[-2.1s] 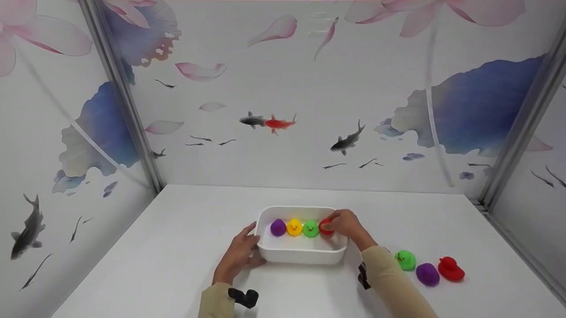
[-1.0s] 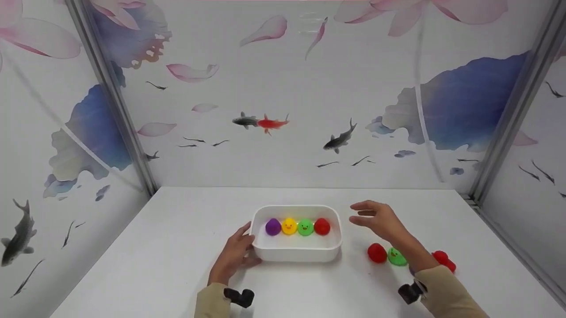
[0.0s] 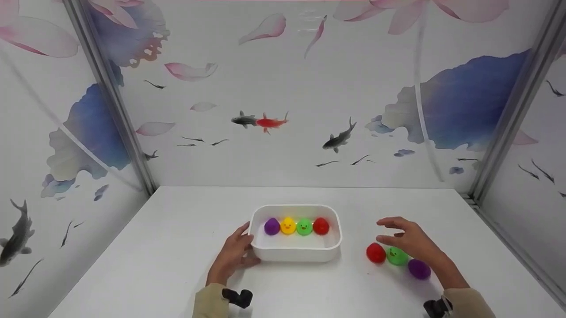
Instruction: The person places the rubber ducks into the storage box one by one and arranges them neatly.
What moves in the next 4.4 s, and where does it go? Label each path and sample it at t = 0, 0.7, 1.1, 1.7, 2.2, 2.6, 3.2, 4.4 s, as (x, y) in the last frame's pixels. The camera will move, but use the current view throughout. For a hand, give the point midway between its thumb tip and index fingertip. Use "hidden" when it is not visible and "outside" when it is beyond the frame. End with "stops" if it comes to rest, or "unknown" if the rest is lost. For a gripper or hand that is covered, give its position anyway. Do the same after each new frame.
red rubber duck: (376, 253) (376, 253) (375, 252) (370, 238) (355, 226) (340, 221) (316, 226) (275, 227)
right hand: (379, 230) (380, 251) (379, 252) (373, 239) (359, 226) (343, 220) (318, 224) (279, 226)

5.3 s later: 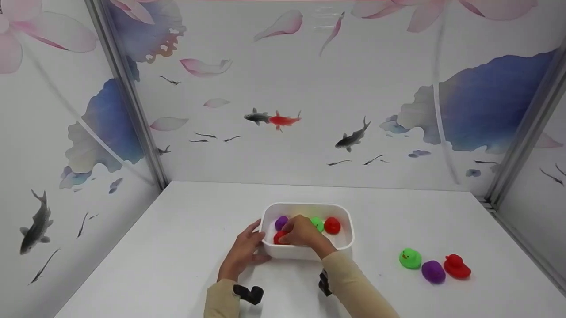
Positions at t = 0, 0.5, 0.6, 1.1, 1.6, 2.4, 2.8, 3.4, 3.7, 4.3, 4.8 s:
green rubber duck: (410, 258) (410, 258) (410, 258) (410, 258) (410, 258) (410, 258) (410, 258) (414, 259) (414, 259) (411, 256) (406, 245)
right hand: (284, 237) (289, 235) (293, 235) (320, 234) (356, 229) (398, 230) (405, 240) (409, 249) (409, 250) (408, 250) (403, 242)

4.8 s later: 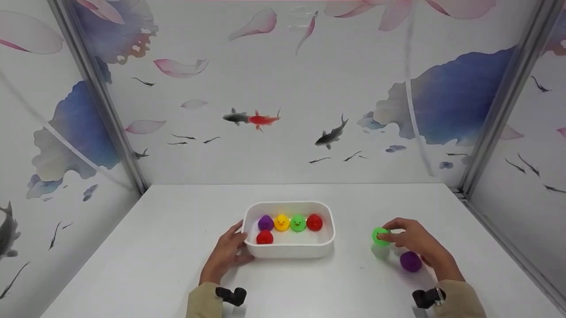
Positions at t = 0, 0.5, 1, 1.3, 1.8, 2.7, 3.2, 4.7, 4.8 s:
green rubber duck: (381, 237) (373, 230) (360, 225) (349, 218) (328, 210) (294, 221) (285, 229) (282, 236) (282, 236)
right hand: (381, 234) (375, 227) (361, 221) (352, 214) (329, 207) (296, 218) (288, 225) (300, 224) (305, 225)

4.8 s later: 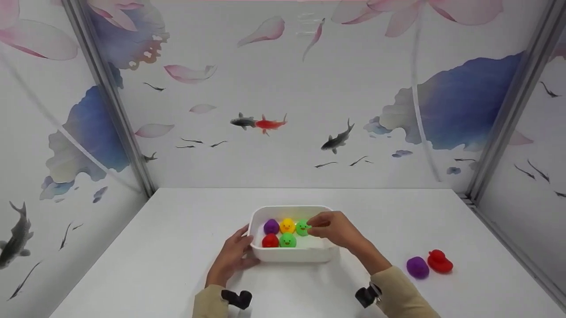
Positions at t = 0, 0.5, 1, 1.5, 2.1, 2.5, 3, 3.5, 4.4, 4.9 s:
red rubber duck: (440, 262) (440, 262) (440, 262) (440, 262) (440, 262) (440, 262) (442, 261) (438, 256) (404, 238) (375, 225)
right hand: (312, 229) (349, 226) (389, 224) (418, 222) (437, 237) (439, 248) (437, 254) (434, 250) (403, 236) (375, 221)

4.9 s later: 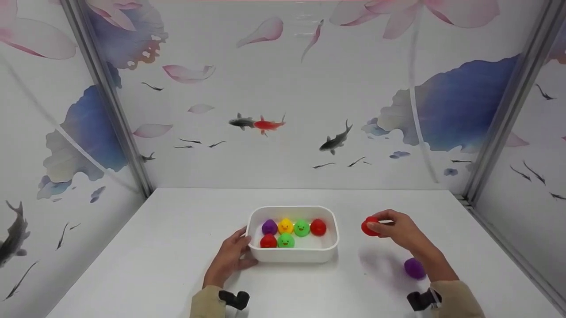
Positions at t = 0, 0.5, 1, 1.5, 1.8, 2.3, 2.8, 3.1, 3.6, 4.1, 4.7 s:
red rubber duck: (372, 226) (345, 218) (319, 224) (309, 232) (306, 237) (304, 241) stops
right hand: (372, 222) (345, 214) (320, 220) (311, 228) (308, 233) (305, 238) (308, 232) (317, 233) (365, 237) (395, 237) (414, 252)

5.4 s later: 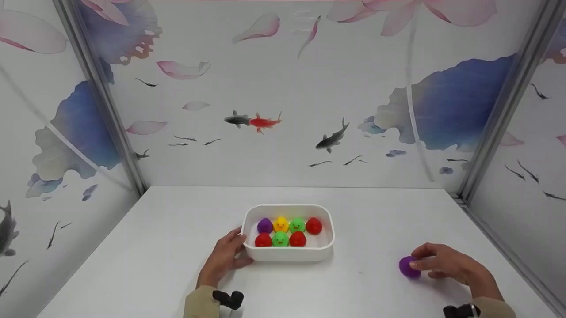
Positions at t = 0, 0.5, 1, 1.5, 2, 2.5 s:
purple rubber duck: (409, 267) (410, 267) (407, 264) (394, 253) (373, 239) (347, 226)
right hand: (414, 261) (412, 263) (410, 261) (397, 251) (374, 237) (349, 224)

